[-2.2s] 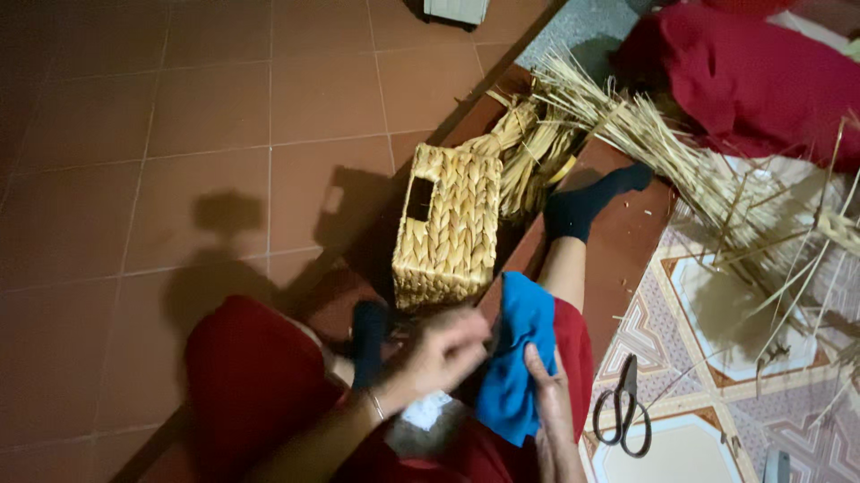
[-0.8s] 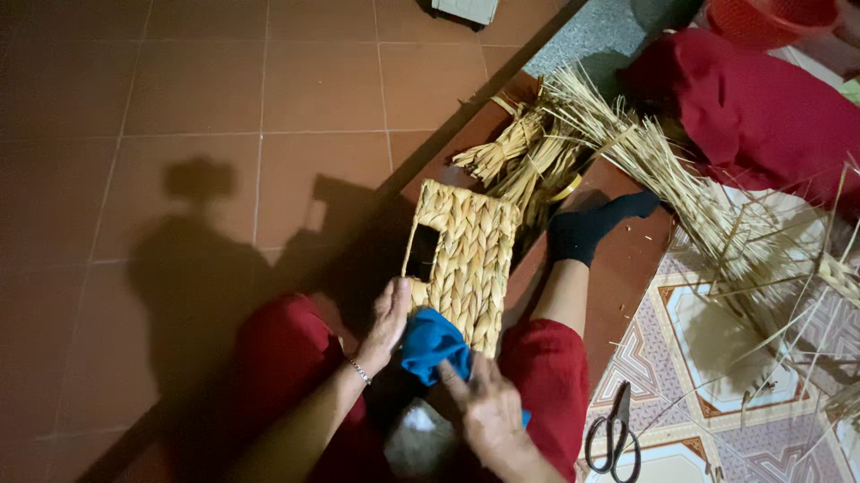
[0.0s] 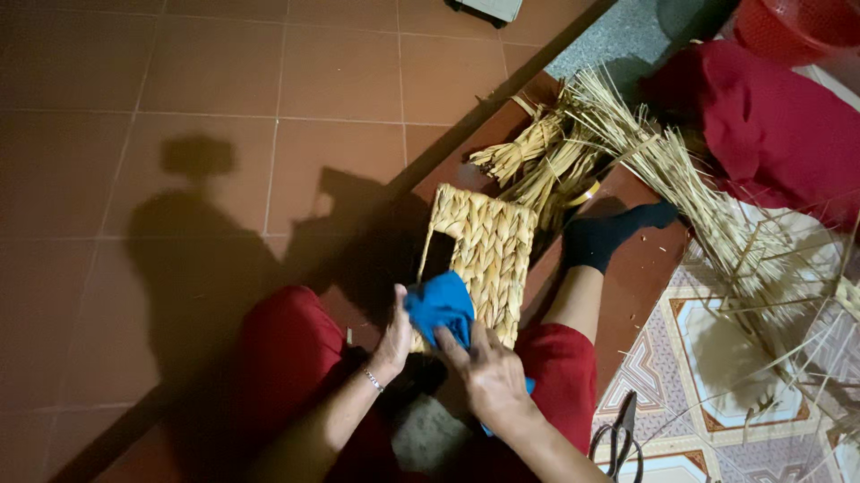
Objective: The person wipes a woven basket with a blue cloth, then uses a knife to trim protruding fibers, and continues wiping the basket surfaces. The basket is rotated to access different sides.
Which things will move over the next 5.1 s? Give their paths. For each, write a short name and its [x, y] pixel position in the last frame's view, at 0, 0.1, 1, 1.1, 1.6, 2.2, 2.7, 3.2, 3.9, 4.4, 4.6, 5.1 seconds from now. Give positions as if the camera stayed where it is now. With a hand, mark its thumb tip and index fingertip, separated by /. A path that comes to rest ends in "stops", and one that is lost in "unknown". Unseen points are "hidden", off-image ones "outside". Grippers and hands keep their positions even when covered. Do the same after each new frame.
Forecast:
woven rectangular basket: [477, 268] [474, 265] [470, 264] [469, 263] [464, 280] [456, 291] [460, 289] [455, 303] [449, 310] [464, 289] [461, 292] [458, 297]
blue cloth: [441, 310] [441, 325] [448, 371] [464, 374] [487, 353] [523, 275] [443, 382] [527, 247] [494, 241] [420, 365] [465, 357] [468, 337]
left hand: [399, 289]/[430, 291] [401, 285]/[436, 294] [414, 276]/[419, 297] [416, 274]/[420, 295] [413, 261]/[416, 268] [430, 243]/[431, 269] [424, 239]/[428, 267] [425, 244]/[428, 271] [416, 246]/[430, 275] [415, 236]/[439, 266] [422, 241]/[438, 268] [418, 246]/[431, 267]
right hand: [463, 365]/[439, 327] [473, 372]/[444, 336] [470, 413]/[455, 380] [475, 415]/[471, 385] [477, 391]/[482, 368] [518, 308]/[525, 277] [470, 431]/[443, 394] [524, 289]/[529, 255] [505, 285]/[499, 247] [443, 419]/[419, 385] [498, 391]/[476, 363] [490, 389]/[476, 351]

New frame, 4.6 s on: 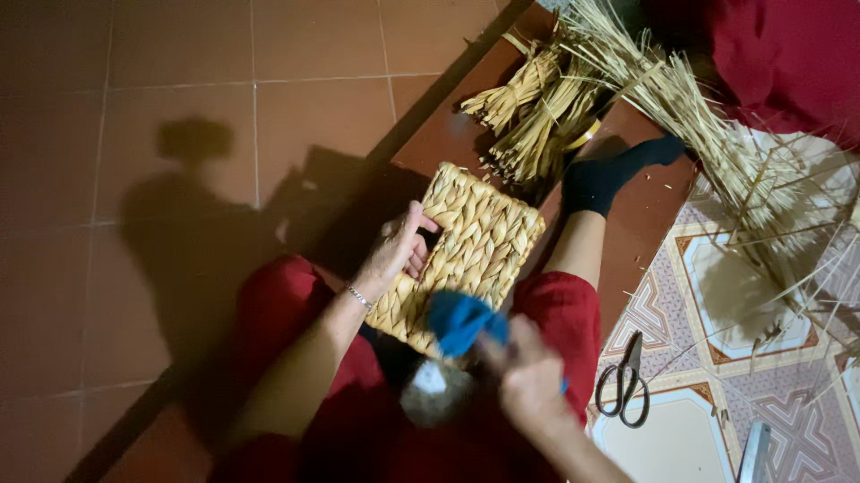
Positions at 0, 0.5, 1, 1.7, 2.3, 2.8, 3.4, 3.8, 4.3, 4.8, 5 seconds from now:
woven rectangular basket: [457, 258] [453, 262] [439, 291] [550, 252] [566, 318] [577, 319] [583, 287] [559, 296] [565, 272] [553, 287] [553, 284]
blue cloth: [465, 323] [467, 303] [433, 384] [496, 410] [620, 443] [665, 264] [492, 379] [684, 209] [500, 371] [705, 205] [646, 259]
left hand: [413, 205]/[432, 232] [409, 211]/[424, 232] [422, 208]/[436, 216] [447, 249]/[464, 241] [471, 343]/[481, 328] [506, 332]/[514, 327] [484, 299]/[475, 320] [481, 296]/[489, 309] [464, 281]/[472, 294] [473, 281]/[482, 296] [469, 280]/[483, 289]
right hand: [500, 355]/[476, 329] [492, 355]/[476, 318] [443, 426]/[444, 412] [486, 432]/[488, 413] outside/[637, 481] [661, 289]/[674, 275] [524, 431]/[511, 392] [673, 234]/[689, 207] [508, 414]/[515, 379] [685, 223]/[704, 210] [620, 290]/[637, 271]

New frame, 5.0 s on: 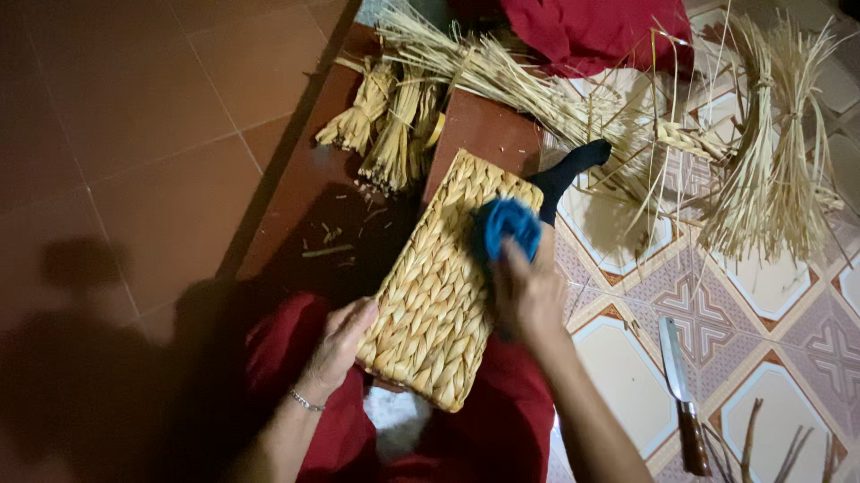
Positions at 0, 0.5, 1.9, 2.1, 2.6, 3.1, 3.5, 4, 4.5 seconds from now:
woven rectangular basket: [447, 279] [450, 274] [442, 275] [451, 266] [442, 289] [461, 244] [454, 255] [441, 294] [455, 253]
blue cloth: [509, 229] [493, 277] [526, 223] [464, 368] [492, 178] [384, 338] [368, 374] [478, 139] [386, 344]
left hand: [371, 307]/[389, 308] [372, 305]/[390, 306] [366, 299]/[378, 316] [365, 295]/[382, 315] [363, 296]/[391, 303] [340, 284]/[386, 284] [334, 295]/[391, 294] [353, 302]/[387, 302] [338, 287]/[389, 296]
right hand: [500, 264]/[506, 243] [498, 306]/[502, 282] [509, 251]/[525, 228] [467, 399]/[470, 370] [494, 202]/[497, 180] [428, 381]/[393, 339] [389, 404]/[369, 379] [494, 181]/[485, 145] [430, 385]/[399, 349]

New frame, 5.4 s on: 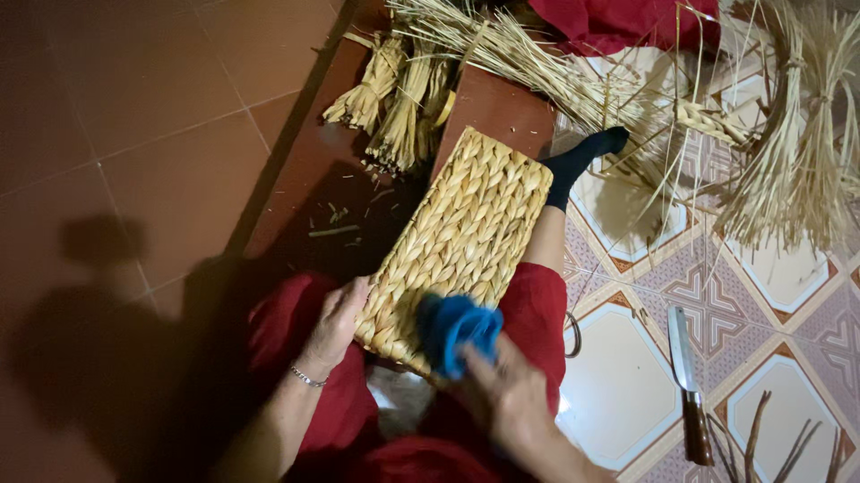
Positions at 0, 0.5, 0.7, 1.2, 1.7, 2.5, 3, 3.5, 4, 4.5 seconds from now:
woven rectangular basket: [454, 248] [445, 266] [437, 263] [455, 242] [447, 268] [432, 268] [453, 244] [442, 270] [456, 245] [437, 277]
blue cloth: [460, 333] [538, 174] [538, 176] [454, 352] [520, 192] [498, 173] [424, 352] [524, 146] [428, 301] [508, 141]
left hand: [362, 283]/[386, 280] [365, 287]/[388, 283] [363, 286]/[385, 280] [369, 286]/[392, 296] [380, 299]/[399, 303] [389, 282]/[411, 284] [385, 262]/[407, 276] [386, 263]/[419, 271] [382, 255]/[417, 271] [384, 262]/[414, 269]
right hand: [461, 372]/[462, 340] [533, 203]/[545, 181] [527, 203]/[541, 183] [463, 395]/[458, 365] [507, 224]/[517, 203] [491, 196]/[500, 178] [457, 386]/[434, 359] [523, 181]/[527, 160] [471, 346]/[440, 303] [506, 172]/[512, 161]

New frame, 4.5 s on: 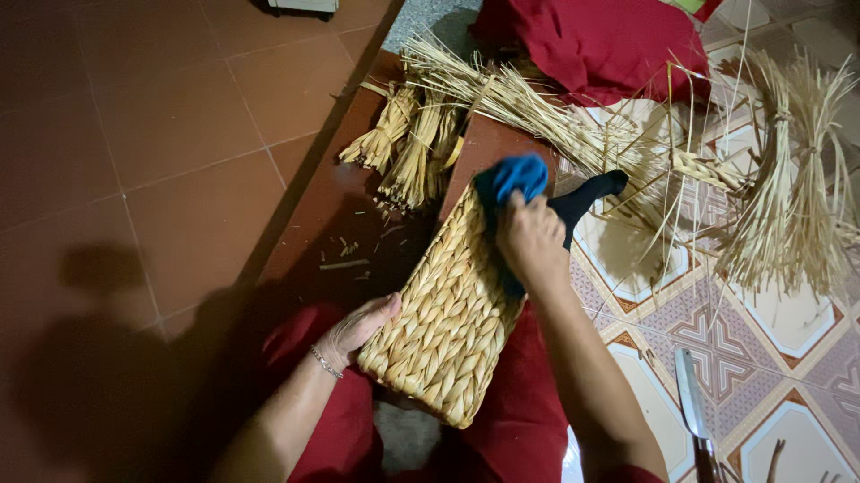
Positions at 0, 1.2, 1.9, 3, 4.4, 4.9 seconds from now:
woven rectangular basket: [447, 311] [451, 294] [439, 298] [452, 298] [456, 294] [454, 289]
blue cloth: [515, 184] [485, 355] [539, 211] [461, 257] [489, 293] [510, 332]
right hand: [513, 213]/[518, 202] [481, 398]/[489, 362] [528, 233]/[543, 216] [457, 312]/[461, 270] [497, 331]/[502, 299] [497, 368]/[505, 341]

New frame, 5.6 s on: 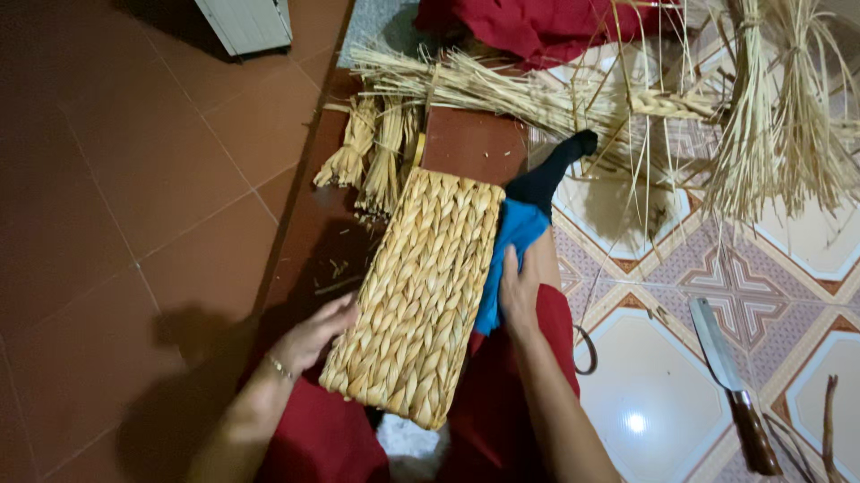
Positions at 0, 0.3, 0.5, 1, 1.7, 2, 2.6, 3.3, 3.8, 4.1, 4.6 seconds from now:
woven rectangular basket: [414, 295] [415, 295] [422, 290] [445, 216] [441, 245] [431, 257] [432, 256] [435, 256] [423, 260] [428, 257] [420, 262]
blue cloth: [511, 248] [500, 295] [508, 288] [537, 252] [451, 223] [457, 119] [445, 229] [479, 273] [502, 268] [498, 269] [494, 272]
left hand: [357, 302]/[369, 291] [403, 211]/[405, 215] [413, 198]/[424, 201] [373, 219]/[394, 210] [395, 254]/[413, 250] [388, 257]/[408, 256] [381, 254]/[399, 262] [381, 262]/[408, 261] [399, 277]/[388, 248] [397, 271]/[395, 275] [385, 291]/[384, 294]
right hand: [511, 247]/[516, 230] [506, 277]/[501, 265] [513, 271]/[505, 258] [524, 257]/[530, 264] [469, 257]/[463, 230] [472, 147]/[474, 134] [467, 270]/[469, 242] [486, 317]/[489, 284] [503, 312]/[521, 279] [498, 316]/[515, 283] [494, 317]/[506, 286]

